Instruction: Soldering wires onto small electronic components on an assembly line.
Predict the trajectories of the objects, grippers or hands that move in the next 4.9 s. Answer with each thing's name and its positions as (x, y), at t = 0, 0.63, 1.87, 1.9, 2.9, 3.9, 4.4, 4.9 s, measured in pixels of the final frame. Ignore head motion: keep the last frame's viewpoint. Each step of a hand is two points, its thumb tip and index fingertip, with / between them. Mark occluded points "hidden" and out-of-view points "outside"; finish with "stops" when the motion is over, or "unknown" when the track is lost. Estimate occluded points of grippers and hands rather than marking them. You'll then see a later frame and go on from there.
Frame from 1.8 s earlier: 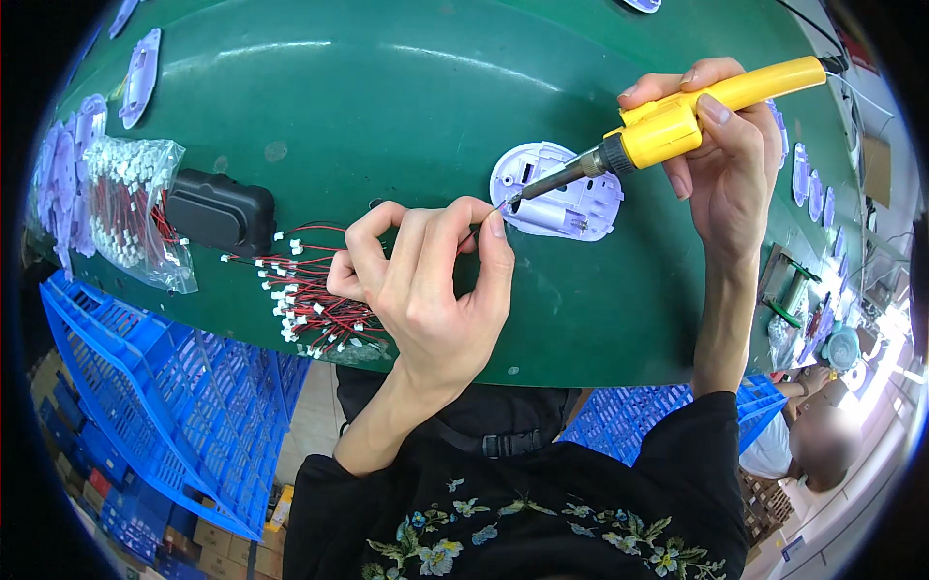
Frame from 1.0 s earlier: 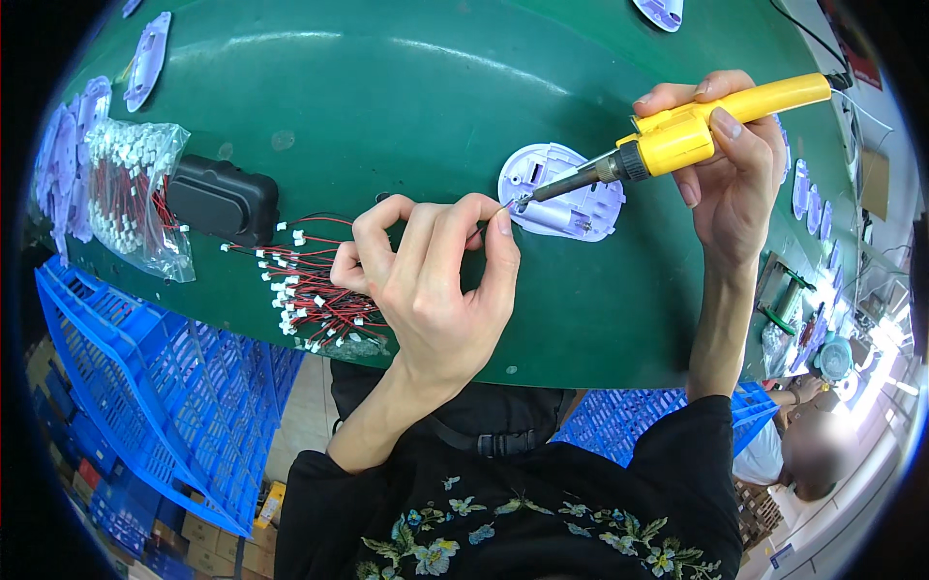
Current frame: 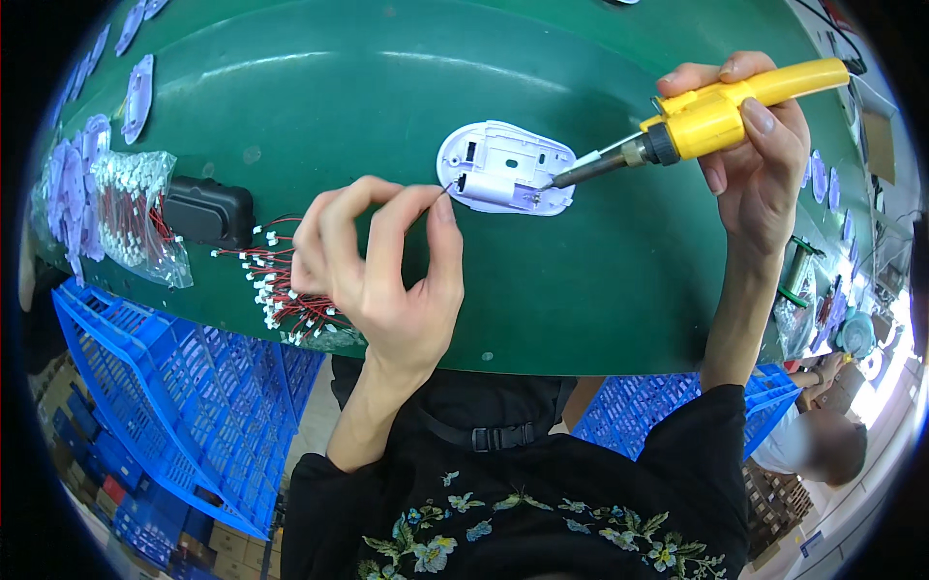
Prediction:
yellow soldering iron: (703, 122) (672, 119) (668, 116) (667, 114) (668, 116) (815, 104) hidden hidden
lavender mouse base shell: (508, 168) (495, 170) (495, 170) (495, 170) (495, 170) (506, 164) (433, 173) hidden
red and black connector wire: (444, 190) (443, 210) (446, 210) (446, 210) (449, 210) (455, 211) hidden hidden
left hand: (437, 203)/(430, 197) (499, 238)/(504, 216) (491, 237)/(498, 214) (491, 236)/(498, 214) (496, 235)/(503, 215) (481, 233)/(502, 194) (386, 238)/(394, 196) (132, 418)/(129, 423)
right hand: (743, 93)/(701, 59) (717, 89)/(683, 68) (710, 84)/(673, 64) (711, 84)/(673, 64) (712, 84)/(672, 63) (863, 139)/(829, 77) unknown

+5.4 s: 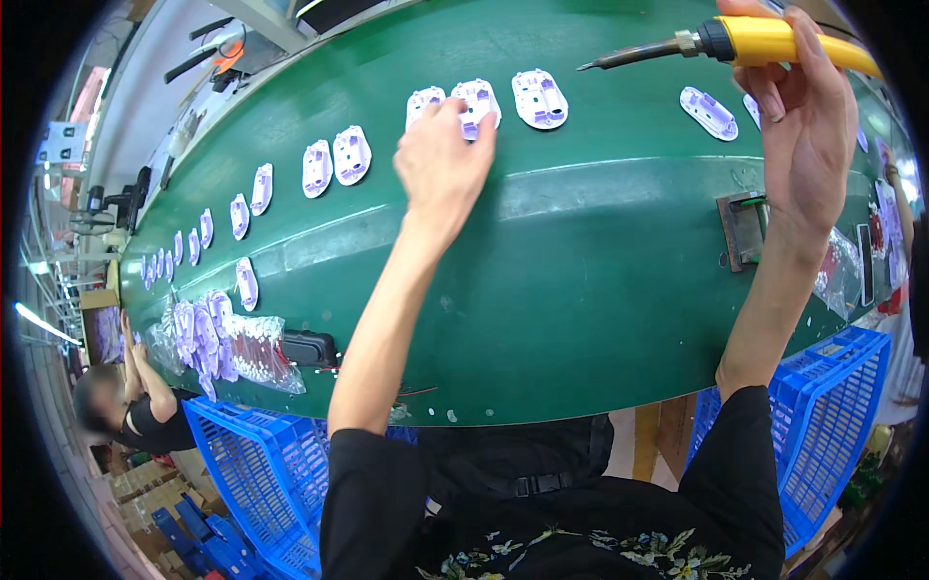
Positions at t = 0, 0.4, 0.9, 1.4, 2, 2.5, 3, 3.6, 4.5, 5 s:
yellow soldering iron: (758, 39) (773, 33) (550, 135) (517, 168) (506, 206) (487, 255) (489, 252) (486, 261) (493, 256) (502, 243)
lavender mouse base shell: (475, 109) (500, 158) (478, 313) stops
red and black connector wire: hidden hidden hidden (386, 396) (435, 332) (449, 371) (448, 370) (446, 364) (450, 357) (448, 357)
left hand: (489, 116)/(460, 110) (494, 193)/(485, 174) (383, 407)/(367, 383) (402, 407)/(397, 399) (432, 343)/(428, 334) (453, 352)/(449, 352) (459, 354)/(451, 348) (454, 349)/(450, 348) stops
right hand: (797, 22)/outside (826, 51)/(788, 10) (581, 114)/(557, 77) (539, 163)/(529, 119) (520, 175)/(495, 163) (481, 223)/(471, 212) (486, 220)/(475, 213) (480, 235)/(471, 223) (487, 221)/(474, 220) (496, 215)/(484, 205)

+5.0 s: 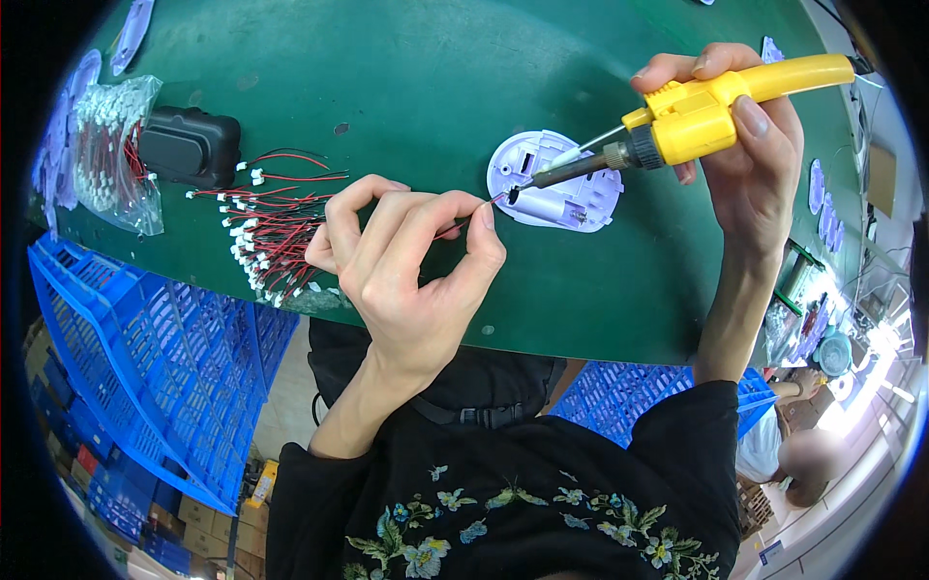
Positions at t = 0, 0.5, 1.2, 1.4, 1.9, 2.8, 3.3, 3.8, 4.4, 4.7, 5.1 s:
yellow soldering iron: (692, 125) (750, 153) (732, 168) (736, 166) (737, 158) (729, 157) (726, 161) (721, 161) (755, 158) (752, 155) (843, 182)
red and black connector wire: (453, 228) (455, 220) (496, 213) (501, 213) (500, 210) (499, 202) (507, 205) (501, 207) (505, 209) (497, 208) hidden
left hand: (471, 211)/(469, 207) (472, 209)/(470, 203) (536, 250)/(551, 231) (539, 249)/(552, 232) (540, 252)/(552, 230) (539, 250)/(552, 231) (541, 251)/(554, 236) (539, 254)/(552, 238) (542, 256)/(558, 237) (535, 256)/(554, 235) (499, 223)/(531, 197)
right hand: (748, 105)/(688, 59) (805, 176)/(750, 92) (787, 161)/(730, 109) (784, 152)/(732, 107) (788, 142)/(732, 101) (780, 141)/(726, 102) (773, 142)/(719, 102) (770, 143)/(717, 101) (803, 145)/(749, 100) (804, 142)/(749, 98) (884, 188)/(852, 132)

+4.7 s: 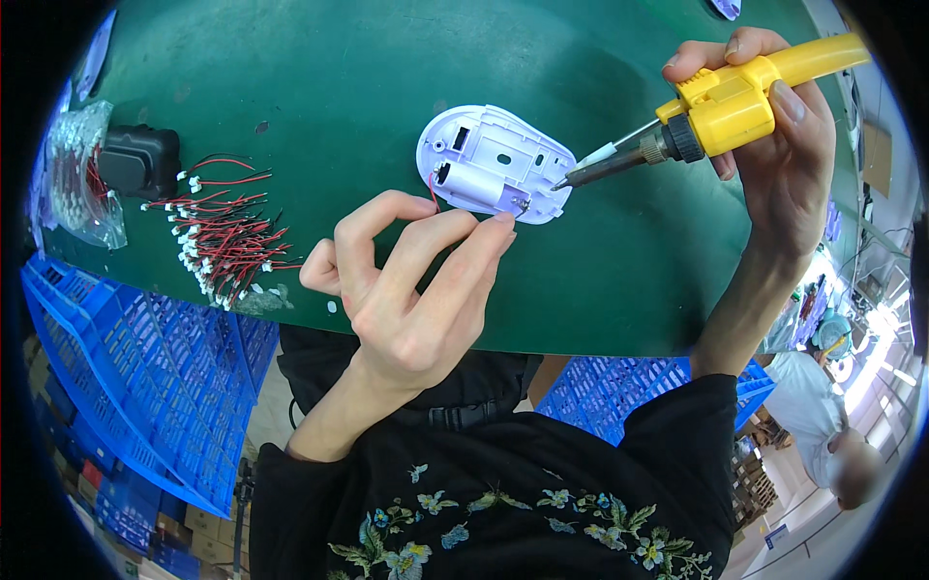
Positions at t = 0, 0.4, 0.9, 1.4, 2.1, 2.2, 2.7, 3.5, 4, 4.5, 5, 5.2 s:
yellow soldering iron: (729, 112) (842, 142) (899, 193) (912, 254) (838, 179) (791, 124) (772, 106) (610, 23) (577, 31) (576, 34) (582, 34) (588, 27)
lavender mouse base shell: (496, 164) (504, 171) (86, 392) hidden hidden hidden hidden hidden hidden hidden hidden hidden
lavender mouse base shell: hidden outside outside outside (472, 138) stops
red and black connector wire: hidden hidden hidden hidden hidden hidden (249, 166) (388, 168) stops
left hand: (482, 242)/(494, 218) (434, 209)/(466, 178) (81, 371)/(73, 375) outside (308, 225)/(302, 174) (239, 209)/(228, 172) (223, 164)/(220, 156) (362, 173)/(352, 158) (374, 177)/(359, 156) (375, 177)/(361, 159) (365, 178)/(360, 160) (365, 178)/(358, 160)
right hand: (790, 92)/(719, 47) (890, 150)/(847, 84) unknown

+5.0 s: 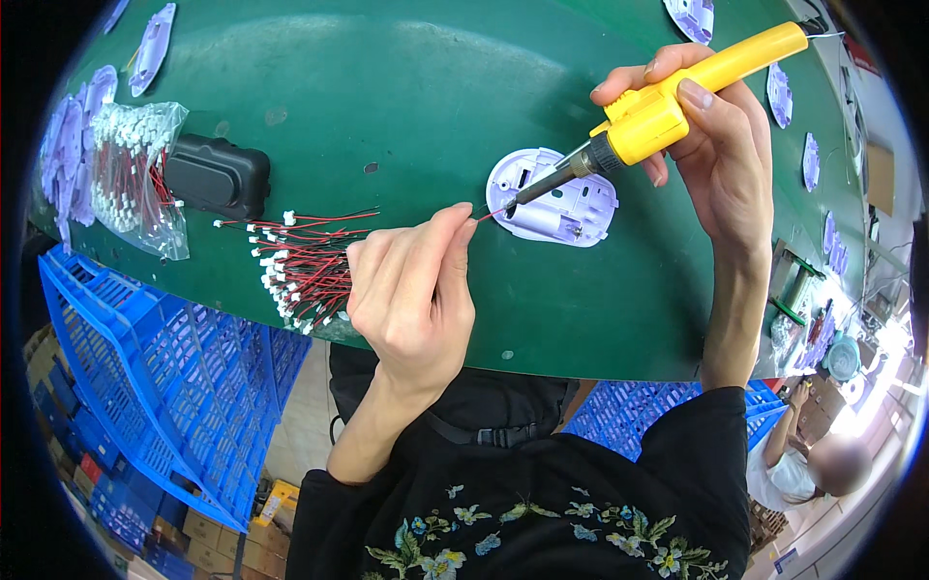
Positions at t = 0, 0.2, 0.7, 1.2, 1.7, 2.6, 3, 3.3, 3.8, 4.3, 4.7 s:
yellow soldering iron: (647, 123) (653, 118) (736, 128) (728, 162) (702, 168) (708, 170) (708, 170) (708, 168) (749, 157) (808, 159) (823, 164)
lavender mouse base shell: (552, 197) (552, 197) (556, 198) (557, 196) (552, 200) (552, 200) (552, 200) (552, 200) (552, 200) (539, 204) (93, 394)
left hand: (456, 224)/(457, 208) (457, 224)/(455, 208) (464, 222)/(458, 209) (536, 259)/(542, 244) (539, 255)/(542, 242) (545, 262)/(547, 248) (546, 263)/(550, 250) (546, 262)/(551, 249) (547, 264)/(553, 248) (496, 238)/(523, 211) (90, 395)/(81, 396)
right hand: (692, 80)/(646, 62) (704, 83)/(654, 59) (786, 113)/(730, 73) (767, 139)/(726, 110) (749, 142)/(703, 113) (748, 138)/(706, 115) (751, 139)/(706, 114) (755, 142)/(708, 114) (798, 144)/(748, 106) (853, 165)/(814, 112) (863, 165)/(825, 109)

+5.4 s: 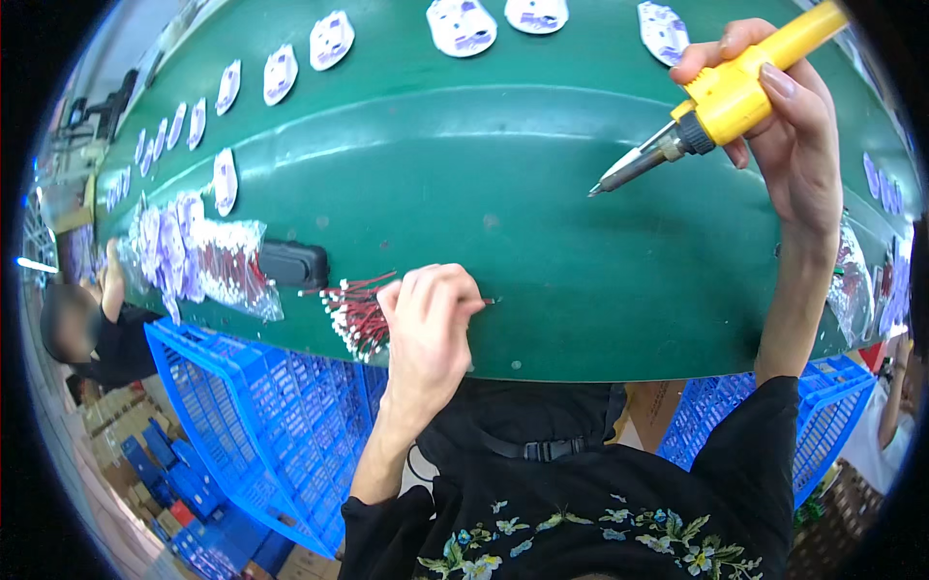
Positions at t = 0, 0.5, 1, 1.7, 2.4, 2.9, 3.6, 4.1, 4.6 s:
yellow soldering iron: (729, 100) (799, 105) (725, 103) (520, 141) (527, 142) (528, 141) (527, 142) (532, 140) (548, 120)
lavender mouse base shell: (462, 26) (471, 5) (512, 222) stops
red and black connector wire: (488, 302) hidden hidden (467, 258) stops
left hand: (467, 291)/(465, 285) (470, 17)/(442, 16) (496, 258)/(506, 232) (467, 270)/(459, 256) (477, 267)/(469, 261) stops
right hand: (775, 66)/(717, 45) (824, 58)/(773, 28) (760, 50)/(710, 28) (521, 90)/(501, 91) (523, 94)/(506, 99) (526, 89)/(506, 97) (528, 94)/(508, 100) (534, 88)/(511, 96) (557, 71)/(529, 77)

